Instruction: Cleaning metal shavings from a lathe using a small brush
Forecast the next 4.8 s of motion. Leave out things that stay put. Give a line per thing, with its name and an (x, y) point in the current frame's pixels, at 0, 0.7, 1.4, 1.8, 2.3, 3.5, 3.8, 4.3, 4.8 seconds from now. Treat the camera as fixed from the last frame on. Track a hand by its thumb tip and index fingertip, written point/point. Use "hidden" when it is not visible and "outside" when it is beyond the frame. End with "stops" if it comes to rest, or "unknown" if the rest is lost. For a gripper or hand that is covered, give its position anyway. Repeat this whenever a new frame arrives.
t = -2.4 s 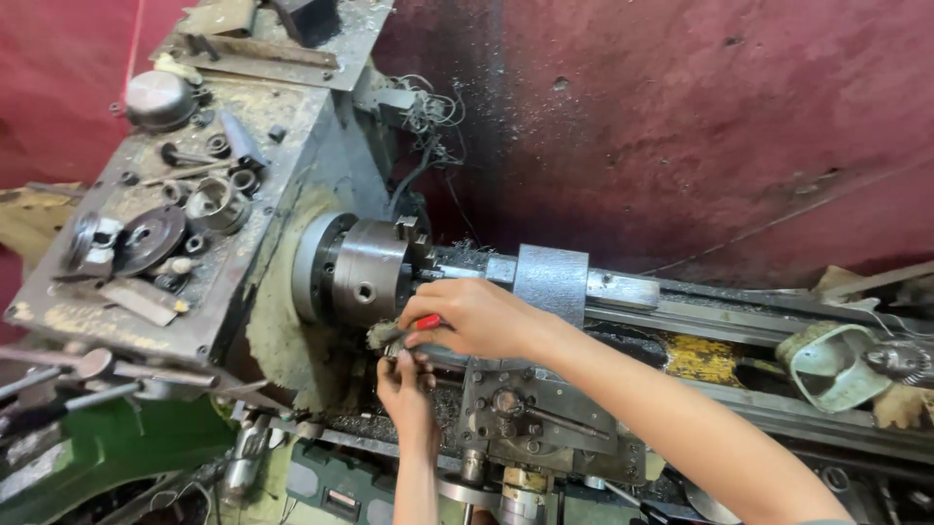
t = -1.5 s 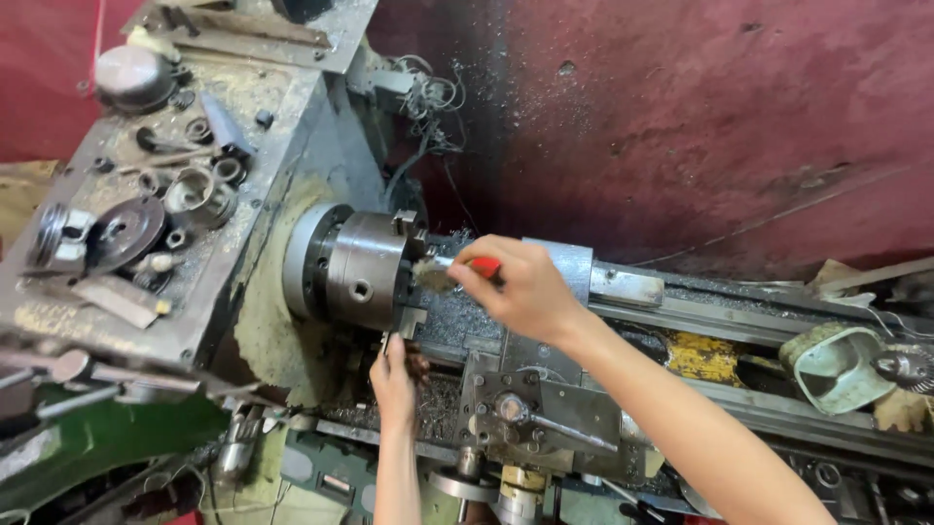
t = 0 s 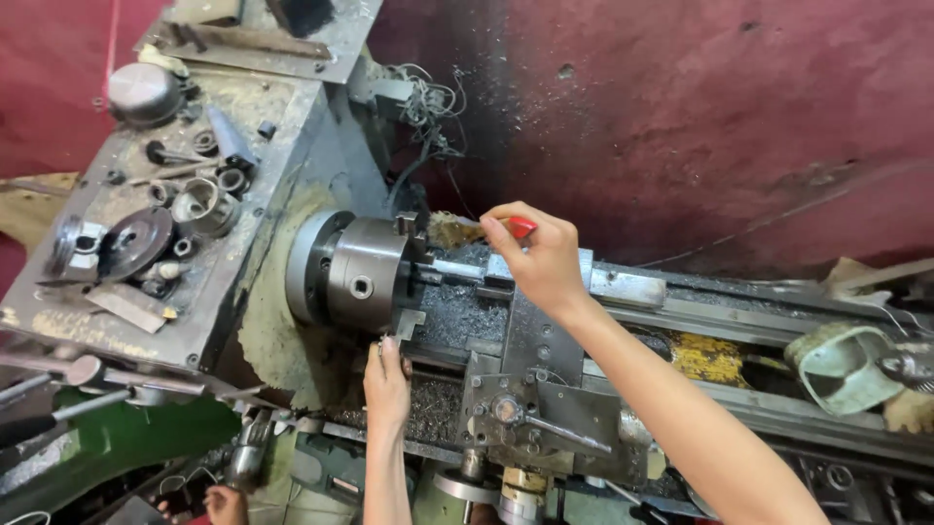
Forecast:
small red-handled brush: (482, 229) (429, 307) (401, 345) (407, 345) (375, 354) (394, 318) (412, 311) (442, 285) (464, 276)
left hand: (387, 342)/(401, 360) (382, 352)/(405, 360) (396, 354)/(377, 350) (398, 352)/(377, 353) (399, 348)/(381, 354) (397, 348)/(376, 351) (395, 349)/(376, 351) (396, 350)/(378, 354) (389, 354)/(358, 353)
right hand: (487, 220)/(485, 229) (423, 314)/(426, 306) (394, 364)/(403, 356) (405, 362)/(404, 357) (376, 373)/(381, 359) (386, 300)/(392, 308) (405, 294)/(412, 305) (451, 256)/(458, 271) (464, 257)/(470, 275)

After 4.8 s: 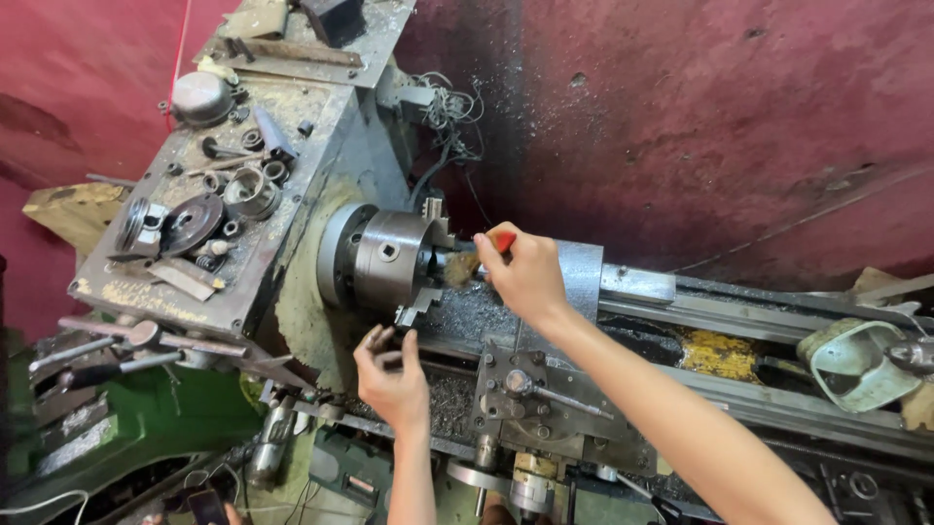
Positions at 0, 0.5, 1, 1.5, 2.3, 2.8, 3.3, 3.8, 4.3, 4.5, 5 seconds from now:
small red-handled brush: (479, 257) (470, 251) (474, 216) (450, 207) (463, 220) (460, 217) (485, 205) (447, 294) (420, 289) (452, 254) (462, 263)
left hand: (409, 332)/(380, 331) (401, 322)/(417, 334) (399, 323)/(421, 336) (401, 325)/(420, 334) (406, 319)/(427, 331) (408, 325)/(424, 337) (376, 313)/(369, 328) (406, 334)/(426, 343) (412, 308)/(420, 322) (420, 301)/(421, 306) (436, 341)/(435, 347)
right hand: (479, 238)/(484, 256) (471, 249)/(471, 254) (479, 214)/(475, 215) (443, 203)/(451, 207) (464, 219)/(464, 219) (463, 223)/(463, 217) (487, 201)/(485, 203) (444, 297)/(445, 299) (416, 299)/(417, 293) (452, 250)/(452, 248) (459, 251)/(460, 258)

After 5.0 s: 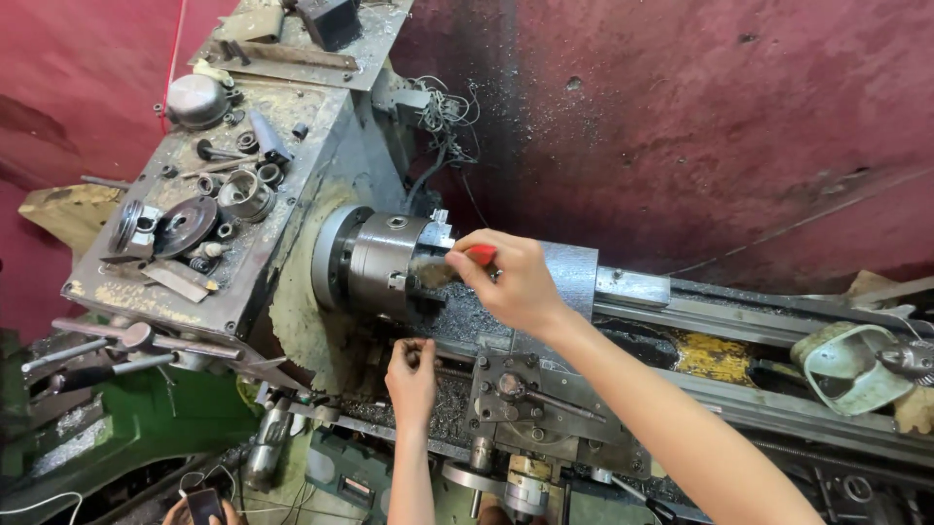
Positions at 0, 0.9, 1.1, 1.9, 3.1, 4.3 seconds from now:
small red-handled brush: (454, 264) (466, 237) (466, 260) (462, 233) (467, 205) (476, 248)
left hand: (430, 342)/(429, 348) (436, 353)/(434, 353) (438, 353)/(435, 353) (436, 361)/(438, 364) (408, 324)/(445, 330) (419, 323)/(439, 320)
right hand: (450, 252)/(451, 260) (467, 228)/(466, 235) (463, 254)/(466, 259) (461, 210)/(462, 232) (467, 195)/(467, 202) (477, 247)/(474, 244)

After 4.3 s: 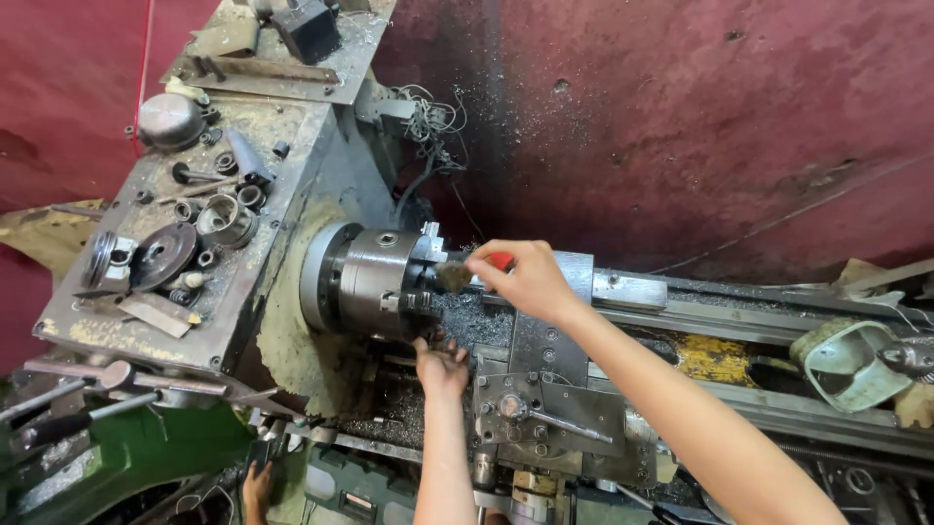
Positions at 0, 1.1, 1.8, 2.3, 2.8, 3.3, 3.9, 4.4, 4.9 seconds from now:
small red-handled brush: (473, 268) (453, 301) (464, 310) (478, 296) (526, 285) (578, 289) (562, 303) (556, 307) (575, 252)
left hand: (416, 339)/(436, 335) (384, 358)/(370, 344) (404, 329)/(396, 319) stops
right hand: (473, 267)/(470, 263) (448, 303)/(439, 291) (469, 319)/(465, 316) (481, 296)/(479, 292) (527, 283)/(533, 280) (580, 280)/(582, 282) (563, 294)/(565, 311) (557, 299)/(557, 302) (578, 247)/(577, 244)

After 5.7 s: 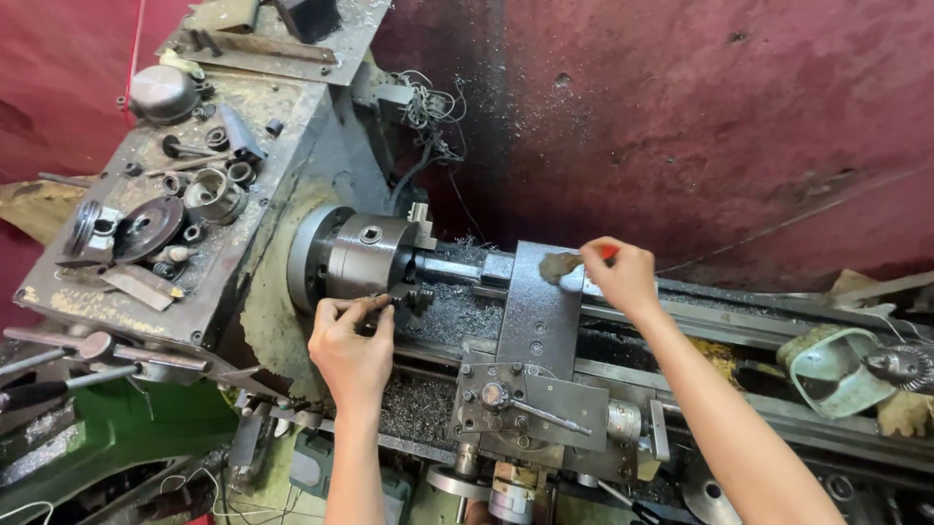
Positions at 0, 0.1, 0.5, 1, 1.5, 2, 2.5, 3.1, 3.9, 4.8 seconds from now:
small red-handled brush: (576, 260) (604, 252) (597, 270) (616, 265) (585, 311) (564, 317) (571, 331) (577, 336) (636, 362) (641, 432)
right hand: (584, 251)/(582, 254) (612, 239)/(611, 242) (610, 260)/(610, 262) (622, 259)/(619, 261) (593, 306)/(587, 307) (568, 317)/(560, 314) (575, 333)/(567, 331) (582, 335)/(573, 333) (639, 355)/(636, 358) (647, 430)/(634, 427)

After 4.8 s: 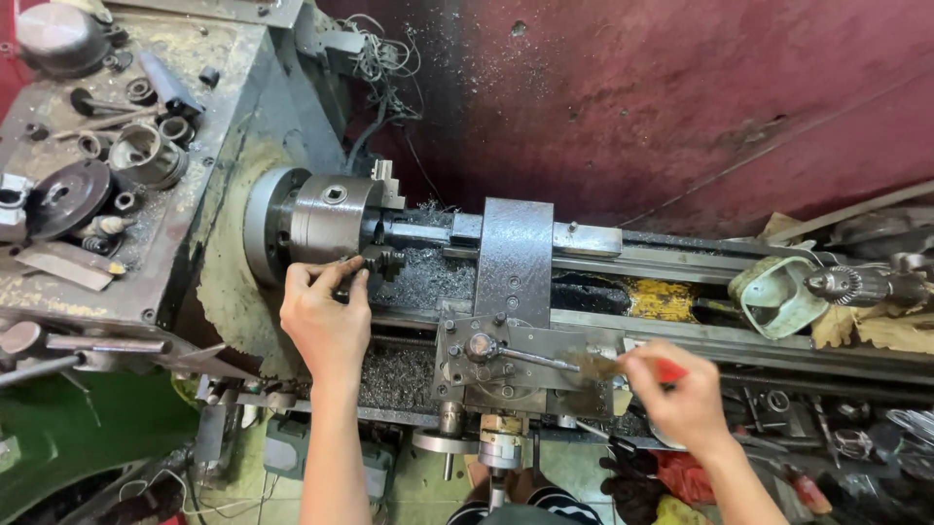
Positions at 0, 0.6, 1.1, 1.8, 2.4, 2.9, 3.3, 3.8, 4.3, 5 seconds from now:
small red-handled brush: (625, 366) (657, 336) (630, 366) (663, 348) (627, 369) (633, 321) (586, 432) (573, 350) (593, 337) (580, 324)
right hand: (630, 363)/(617, 363) (674, 330)/(665, 340) (636, 364)/(627, 363) (676, 336)/(665, 343) (631, 366)/(630, 366) (637, 318)/(630, 325) (568, 426)/(571, 429) (580, 350)/(572, 350) (622, 323)/(601, 330) (576, 311)/(574, 330)

